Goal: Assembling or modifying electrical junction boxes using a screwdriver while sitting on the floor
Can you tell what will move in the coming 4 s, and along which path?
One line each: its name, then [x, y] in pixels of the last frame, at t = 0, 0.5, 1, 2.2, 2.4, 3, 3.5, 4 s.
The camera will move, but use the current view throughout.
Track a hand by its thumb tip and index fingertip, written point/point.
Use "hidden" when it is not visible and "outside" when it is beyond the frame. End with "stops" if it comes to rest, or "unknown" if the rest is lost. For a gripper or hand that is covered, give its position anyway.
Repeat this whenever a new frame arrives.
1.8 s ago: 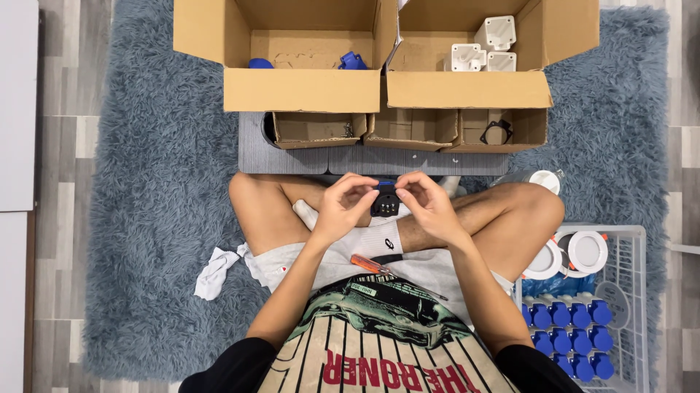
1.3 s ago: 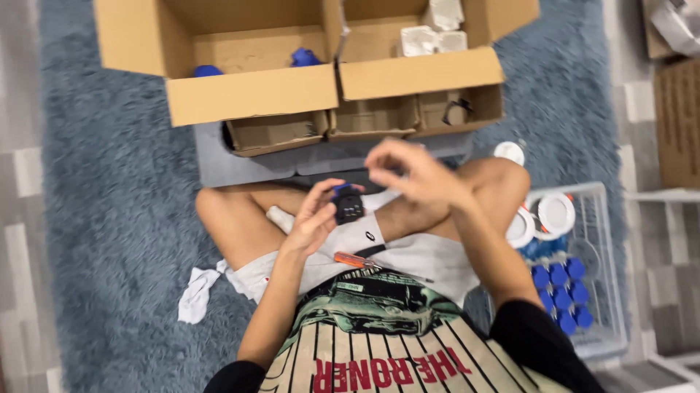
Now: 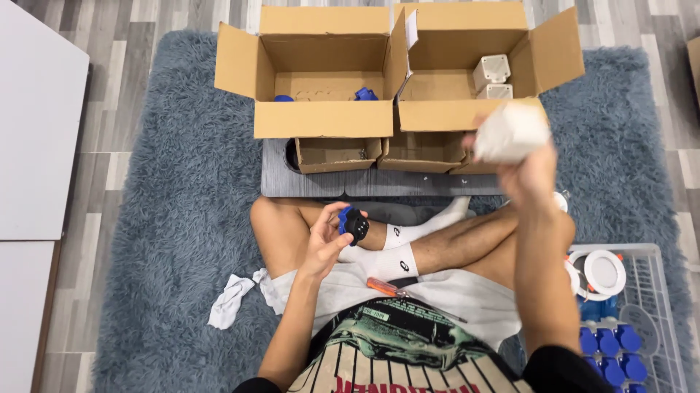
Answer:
blue socket cover with black back: [352, 224] [364, 231] [399, 247] [359, 243] [353, 238] stops
white junction box: [511, 133] [401, 252] [412, 246] [371, 231] [368, 228] [361, 228] stops
left hand: [352, 236]/[347, 203] [377, 250]/[367, 217] [406, 265]/[402, 232] [376, 242]/[366, 212] [369, 236]/[363, 213] [363, 234]/[361, 217] stops
right hand: [537, 119]/[514, 107] [398, 278]/[394, 227] [401, 262]/[406, 227] [406, 195]/[401, 166] [399, 152]/[405, 144] [406, 138]/[425, 144] [413, 143]/[429, 138] [425, 144]/[428, 134]

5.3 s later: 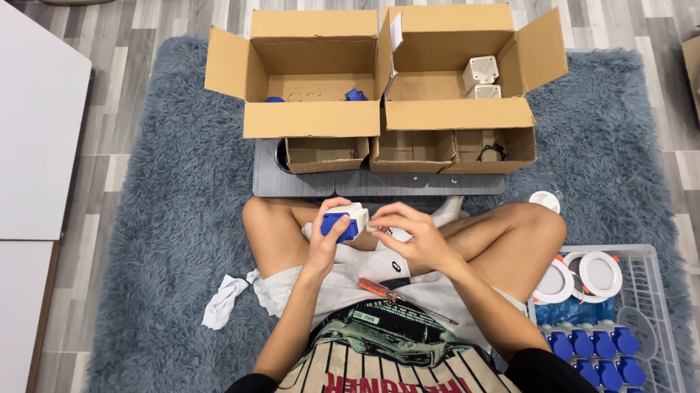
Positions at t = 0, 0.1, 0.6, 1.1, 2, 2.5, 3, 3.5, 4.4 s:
blue socket cover with black back: [339, 226] [340, 226] [346, 229] [367, 238] [388, 261] [365, 211] [371, 194] [374, 190] [379, 181]
white junction box: [351, 215] [352, 215] [357, 218] [368, 221] [391, 240] [375, 203] [368, 201] [371, 199] [374, 191]
orange-handled screwdriver: [393, 296] [393, 296] [393, 296] [393, 296] [393, 296] [393, 296] [377, 290] [387, 286] [412, 157]
small white plug: [371, 226] [368, 225] [373, 220] [388, 222] [389, 213] [390, 208] hidden hidden hidden
left hand: [347, 214]/[347, 203] [350, 216]/[349, 203] [360, 222]/[357, 206] [389, 241]/[372, 213] [405, 258]/[406, 236] [388, 218]/[377, 194] [383, 208]/[373, 176] [386, 206]/[375, 175] [392, 196]/[373, 167]
right hand: [376, 234]/[370, 226] [374, 234]/[368, 227] [380, 229]/[375, 223] [388, 229]/[387, 219] [402, 207]/[388, 234] [372, 273]/[374, 264] [371, 294]/[374, 284] [374, 283]/[375, 280] [440, 172]/[475, 154]

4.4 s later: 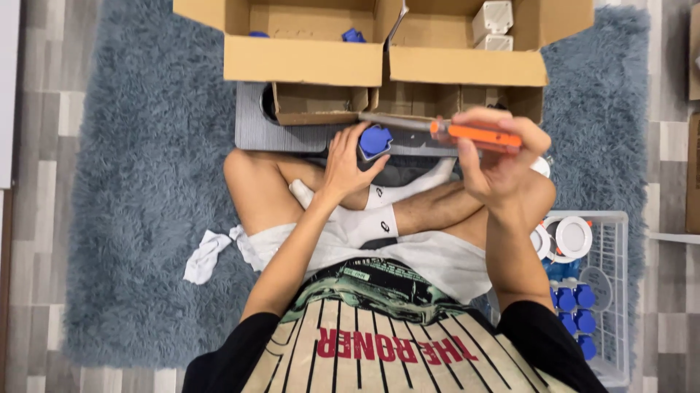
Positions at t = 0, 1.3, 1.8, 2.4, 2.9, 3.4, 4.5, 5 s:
orange-handled screwdriver: [443, 130] [402, 88] [426, 80] [448, 85] [454, 89] [473, 88] [445, 93] [442, 94]
small metal screw: hidden hidden [330, 91] [325, 88] [334, 104] [409, 130] hidden hidden
left hand: [387, 157]/[370, 123] [361, 134]/[347, 106] [328, 102]/[330, 84] [325, 100]/[317, 89] [333, 111]/[324, 105] [379, 157]/[376, 124] stops
right hand: [456, 140]/[502, 125] [390, 105]/[403, 82] [443, 89]/[473, 68] [476, 88]/[504, 69] [477, 95]/[516, 68] [485, 81]/[540, 46] [391, 97]/[417, 45] [399, 102]/[404, 57]

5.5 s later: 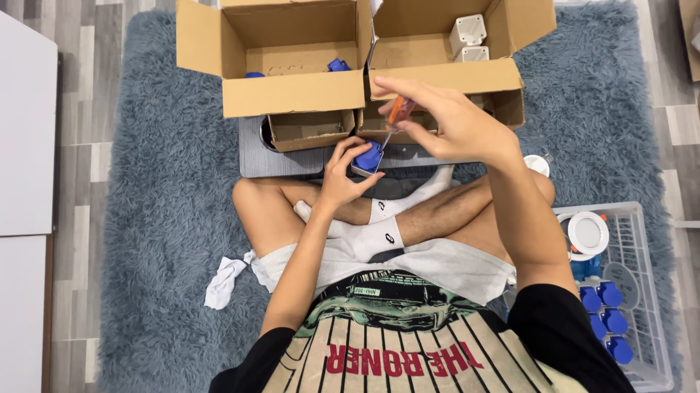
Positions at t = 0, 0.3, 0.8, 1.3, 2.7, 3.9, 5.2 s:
right hand: [407, 128]/[379, 79] [377, 120]/[374, 80] [403, 128]/[369, 89] [367, 115]/[372, 75] [370, 99]/[378, 70] [394, 129]/[370, 92] [390, 125]/[383, 91]

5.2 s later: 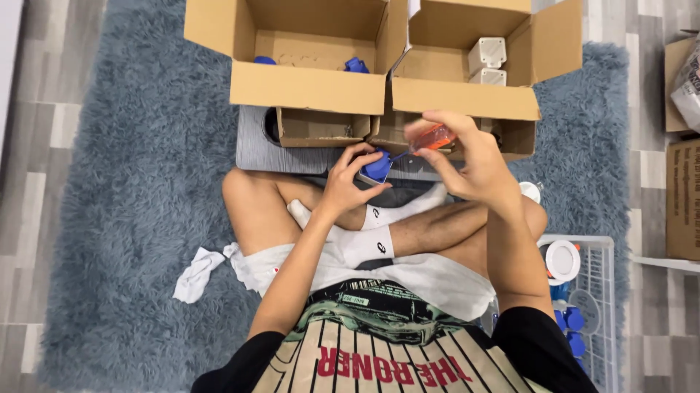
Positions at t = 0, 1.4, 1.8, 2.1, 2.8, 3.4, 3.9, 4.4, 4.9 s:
white junction box: [371, 178] [374, 167] stops
orange-handled screwdriver: [420, 145] [388, 116] [420, 131] [434, 163] [441, 191] [452, 193] [455, 196] [457, 202] [463, 194]
small metal screw: hidden [359, 103] [350, 107] [345, 145] [348, 171] [353, 173] [354, 175] [356, 175] [362, 186]
left hand: [389, 184]/[382, 154] [385, 175]/[373, 153] [365, 166]/[349, 152] [344, 155]/[335, 132] [346, 176]/[347, 167] [347, 176]/[349, 169] [345, 176]/[346, 169] [346, 176]/[346, 168] [373, 201]/[367, 168]
right hand: [420, 145]/[423, 111] [397, 133]/[412, 114] [446, 145]/[471, 135] [468, 177]/[496, 168] [478, 202]/[506, 194] [487, 204]/[512, 195] [489, 209]/[516, 203] [489, 217]/[514, 215] [497, 199]/[517, 190]

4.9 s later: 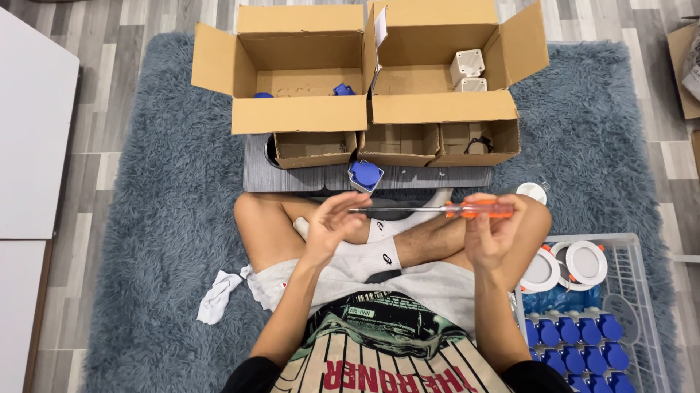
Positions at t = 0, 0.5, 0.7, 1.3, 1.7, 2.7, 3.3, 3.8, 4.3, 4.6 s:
blue socket cover with black back: [366, 174] [366, 174] [366, 174] [366, 174] [366, 174] [366, 174] [366, 174] [366, 174] [366, 190] [370, 197]
white junction box: [363, 184] [363, 184] [363, 184] [363, 184] [363, 184] [363, 184] [363, 184] [363, 184] [364, 201] [367, 209]
orange-handled screwdriver: [452, 210] [495, 203] [497, 207] [489, 205] [482, 202] [458, 185] [429, 168] [407, 152] [393, 151] [395, 156]
small metal screw: [353, 210] [415, 211] [426, 222] [410, 220] [397, 225] [371, 196] [365, 180] [369, 164] hidden hidden
left hand: [364, 223]/[357, 193] [426, 371]/[436, 374] [410, 369]/[415, 374] [414, 366]/[425, 363] [406, 366]/[421, 365] outside outside/[433, 380] [379, 274]/[392, 246] [379, 210]/[366, 184] [381, 214]/[369, 186]
right hand: [484, 211]/[505, 200] [523, 204]/[532, 190] [522, 205]/[532, 191] [515, 203]/[523, 188] [511, 200]/[518, 182] [497, 185]/[530, 160] [457, 167]/[481, 134] [423, 155]/[436, 122] [401, 157]/[401, 119] [386, 158]/[391, 129]

